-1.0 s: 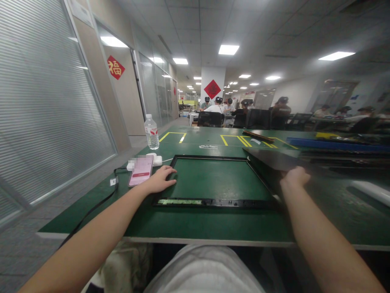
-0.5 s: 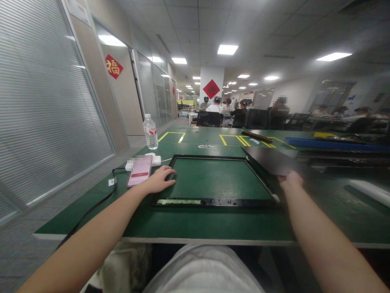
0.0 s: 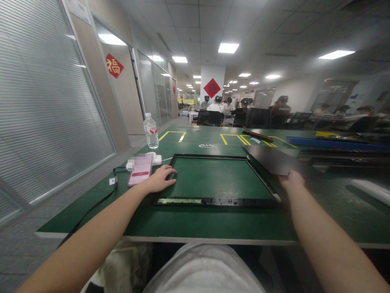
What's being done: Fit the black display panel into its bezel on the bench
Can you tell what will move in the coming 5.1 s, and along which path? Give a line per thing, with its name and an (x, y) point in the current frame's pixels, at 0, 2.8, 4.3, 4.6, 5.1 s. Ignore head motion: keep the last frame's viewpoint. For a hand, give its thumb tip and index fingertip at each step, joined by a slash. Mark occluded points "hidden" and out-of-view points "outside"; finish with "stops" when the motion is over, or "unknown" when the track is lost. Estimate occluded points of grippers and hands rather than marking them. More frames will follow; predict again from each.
black display panel: (280, 162) (211, 161) (211, 171) stops
left hand: (176, 181)/(177, 174) (166, 159)/(167, 154) (172, 169)/(169, 163) (173, 172)/(170, 166) (175, 173)/(171, 168)

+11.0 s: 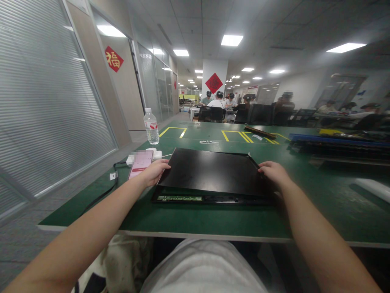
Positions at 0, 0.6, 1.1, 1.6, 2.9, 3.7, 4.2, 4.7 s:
right hand: (261, 170)/(258, 168) (261, 170)/(258, 168) (261, 170)/(257, 168) (260, 170)/(257, 168) (261, 170)/(257, 169) (263, 177)/(255, 171) stops

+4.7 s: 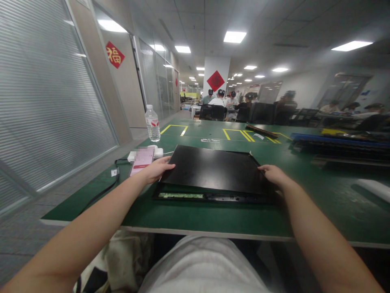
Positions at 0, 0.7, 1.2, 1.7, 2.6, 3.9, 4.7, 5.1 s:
left hand: (178, 168)/(180, 159) (177, 169)/(175, 165) (177, 171)/(175, 166) (173, 166)/(175, 167) (170, 169)/(176, 169) (166, 167)/(173, 166) stops

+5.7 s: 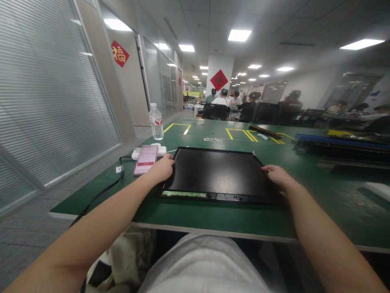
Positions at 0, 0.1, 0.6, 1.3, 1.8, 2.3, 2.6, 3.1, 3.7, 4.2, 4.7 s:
left hand: (170, 166)/(175, 167) (170, 166)/(175, 167) (171, 166)/(177, 166) (183, 182)/(187, 172) (176, 191)/(188, 174) (176, 189)/(190, 176) (176, 189)/(190, 177) (178, 167)/(180, 164) (171, 165)/(177, 164) (172, 167)/(177, 163) (169, 168)/(177, 165)
right hand: (267, 176)/(259, 170) (268, 176)/(259, 170) (268, 176)/(259, 170) (265, 174)/(259, 167) (260, 175)/(252, 169) (259, 175)/(252, 169) (259, 174)/(252, 170) (261, 172)/(255, 169) (266, 176)/(258, 171) stops

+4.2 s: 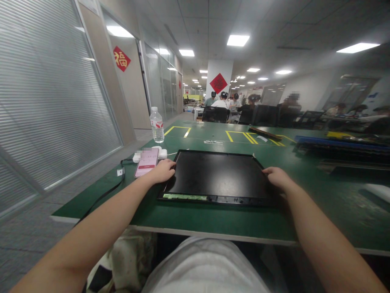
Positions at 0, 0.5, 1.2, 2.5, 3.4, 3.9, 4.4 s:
left hand: (173, 170)/(178, 166) (170, 171)/(178, 168) (171, 171)/(178, 167) (174, 168)/(181, 164) (177, 161)/(175, 152) (179, 159)/(173, 150) unknown

